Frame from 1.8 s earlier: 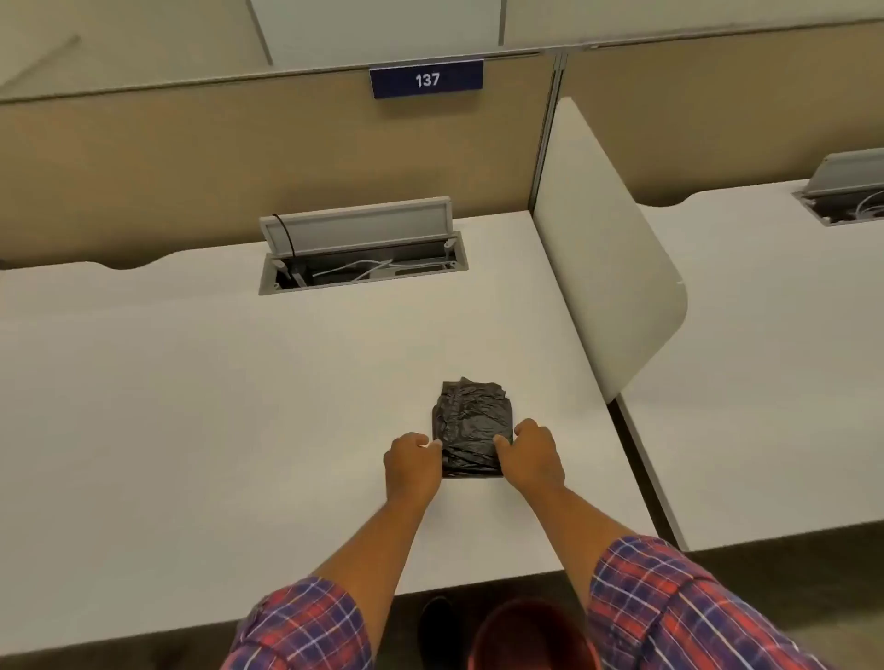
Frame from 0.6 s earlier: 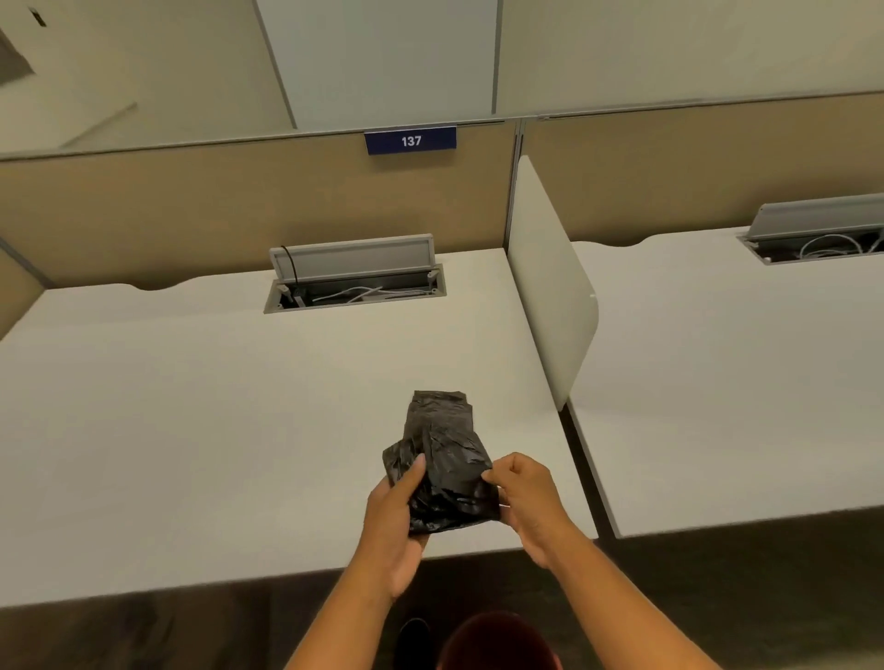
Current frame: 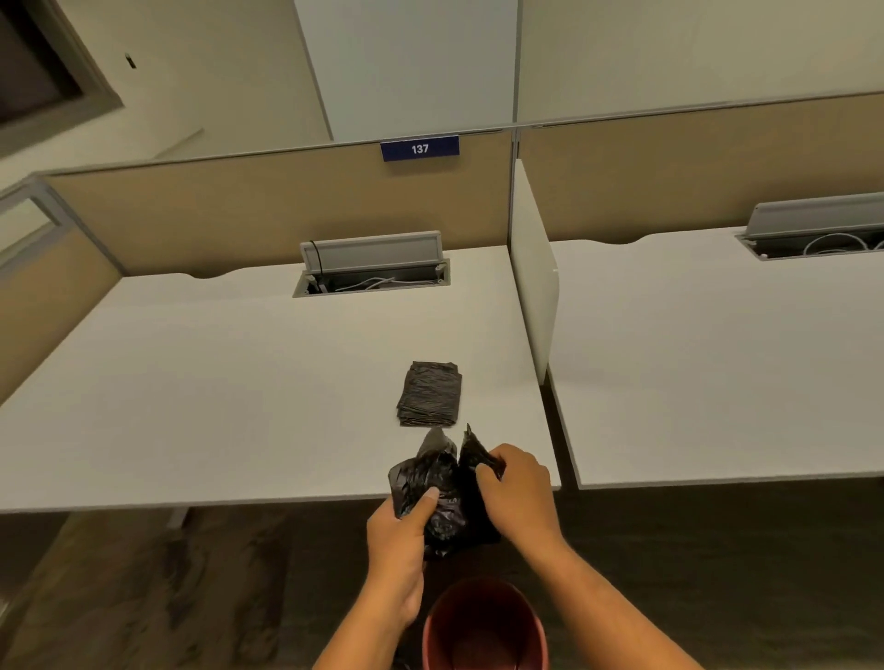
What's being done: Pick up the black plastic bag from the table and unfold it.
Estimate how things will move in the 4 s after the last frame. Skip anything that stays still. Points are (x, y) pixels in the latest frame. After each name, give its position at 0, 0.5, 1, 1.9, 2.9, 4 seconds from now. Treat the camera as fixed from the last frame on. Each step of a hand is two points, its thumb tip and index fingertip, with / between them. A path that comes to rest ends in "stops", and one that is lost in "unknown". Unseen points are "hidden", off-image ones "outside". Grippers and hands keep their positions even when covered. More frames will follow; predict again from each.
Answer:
black plastic bag: (445, 495) (406, 470) (322, 523) (327, 493) (381, 511) (365, 560)
left hand: (435, 495)/(433, 484) (358, 484)/(405, 518) (307, 426)/(366, 445) (322, 472)/(333, 447) (310, 472)/(318, 470) (335, 513)/(346, 489)
right hand: (481, 464)/(479, 472) (408, 478)/(402, 483) (334, 592)/(321, 583) (371, 468)/(387, 435) (369, 483)/(374, 467) (397, 473)/(386, 466)

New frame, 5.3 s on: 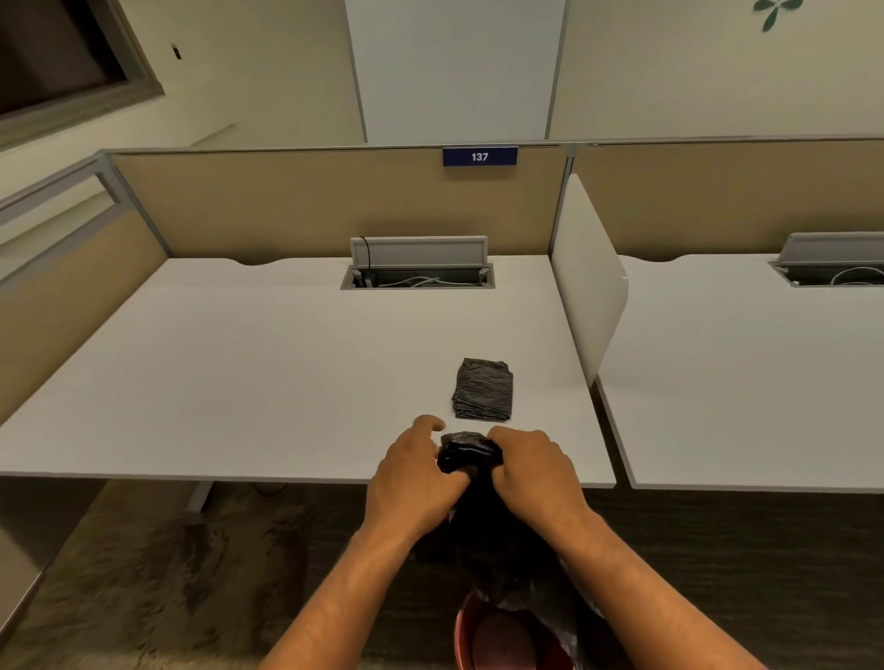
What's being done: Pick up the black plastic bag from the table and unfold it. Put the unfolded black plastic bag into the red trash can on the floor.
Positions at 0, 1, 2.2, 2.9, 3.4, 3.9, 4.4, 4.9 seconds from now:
black plastic bag: (495, 539) (469, 552) (521, 620) (539, 651) (515, 628) (519, 596) (515, 622) (515, 635)
left hand: (470, 473)/(444, 431) (387, 513)/(389, 504) (433, 553)/(439, 573) (468, 612)/(477, 614) (462, 595)/(463, 606) (469, 560)/(470, 565) (457, 600)/(456, 609) outside/(452, 659)
right hand: (499, 458)/(487, 454) (590, 463)/(570, 457) (644, 632)/(643, 608) (617, 630)/(604, 624) (587, 614)/(582, 618) (570, 571)/(563, 582) (572, 627)/(572, 632) outside/(579, 669)

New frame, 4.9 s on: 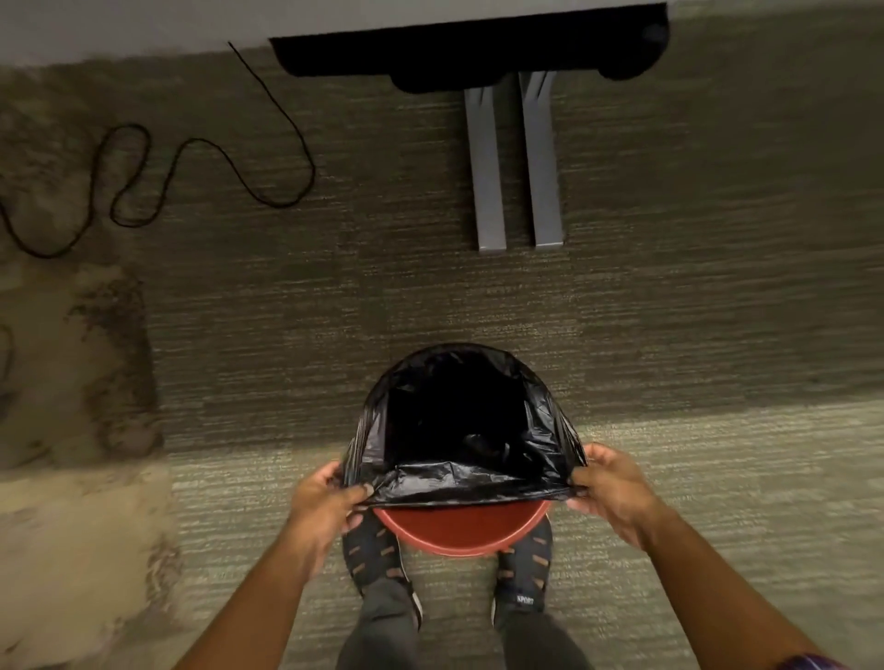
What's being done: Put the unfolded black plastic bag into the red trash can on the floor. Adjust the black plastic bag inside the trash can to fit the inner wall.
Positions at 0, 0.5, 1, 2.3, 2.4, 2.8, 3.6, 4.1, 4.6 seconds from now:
black plastic bag: (463, 428) (465, 443) (468, 436) (475, 438) (477, 439) (470, 433) (452, 450) (459, 449) (468, 436)
left hand: (370, 492)/(361, 470) (411, 528)/(409, 536) (405, 543)/(409, 532) (409, 514)/(400, 516) (422, 505)/(405, 503) (376, 506)/(378, 509) (361, 500)/(363, 495) (369, 492)/(375, 486) (385, 505)/(394, 497)
right hand: (566, 480)/(566, 465) (547, 530)/(566, 519) (520, 547)/(507, 533) (516, 554)/(512, 567) (524, 543)/(526, 569) (419, 437)/(421, 432) (366, 438)/(359, 427) (352, 409)/(358, 414) (402, 448)/(409, 455)

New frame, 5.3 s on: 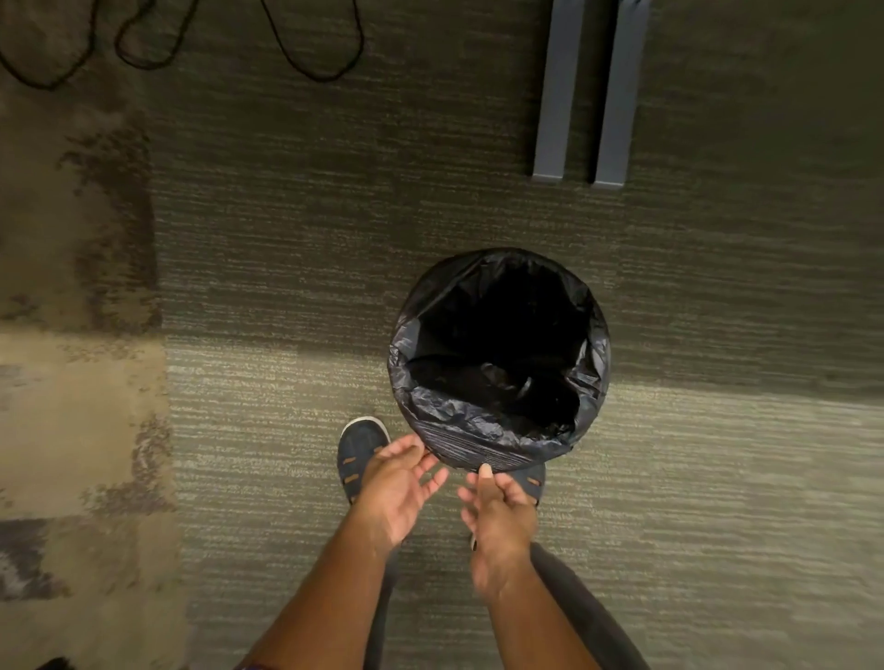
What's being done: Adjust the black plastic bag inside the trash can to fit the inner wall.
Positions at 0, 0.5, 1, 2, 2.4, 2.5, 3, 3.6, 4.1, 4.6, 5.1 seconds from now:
black plastic bag: (500, 359) (500, 364) (496, 361) (497, 364) (493, 385) (495, 399) (498, 407) (488, 411) (492, 400) stops
red trash can: (500, 361) (500, 361) (500, 361) (495, 365) (490, 387) (492, 401) (495, 410) (485, 415) (489, 404) stops
left hand: (424, 450)/(427, 439) (429, 450)/(441, 437) (392, 419)/(387, 415) (399, 336)/(395, 321) (397, 351)/(420, 347) (399, 349)/(417, 345) (426, 318)/(430, 323) (418, 325)/(416, 330) (431, 320)/(439, 313) (443, 406)/(448, 386) (463, 447)/(452, 415)
right hand: (481, 475)/(478, 480) (478, 488)/(476, 475) (566, 481)/(570, 471) (576, 356)/(597, 339) (573, 361)/(581, 353) (564, 347)/(589, 331) (512, 298)/(503, 290) (488, 312)/(485, 294) (508, 373)/(494, 352) (502, 396)/(514, 366) (478, 451)/(488, 437)

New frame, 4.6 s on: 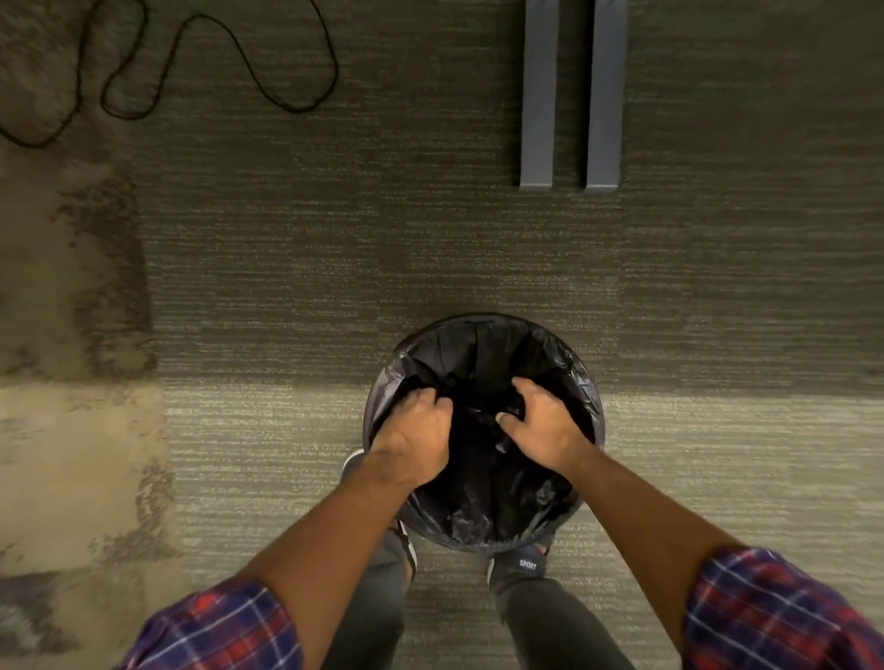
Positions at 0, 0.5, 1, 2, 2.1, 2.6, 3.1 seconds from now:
black plastic bag: (483, 431) (487, 432) (485, 430) (484, 425) (479, 406) (430, 204) (422, 198)
red trash can: (483, 434) (483, 434) (483, 434) (484, 426) (479, 407) (433, 212) (425, 205)
left hand: (436, 439)/(443, 416) (462, 482)/(450, 446) (516, 536)/(484, 484) (388, 468)/(397, 455) (382, 452)/(387, 437) (340, 272)/(351, 259) (336, 247)/(334, 260)
right hand: (500, 423)/(512, 389) (478, 485)/(490, 467) (458, 376)/(461, 350) (591, 470)/(589, 464) (590, 450)/(584, 445) (543, 227)/(530, 240) (518, 224)/(509, 234)

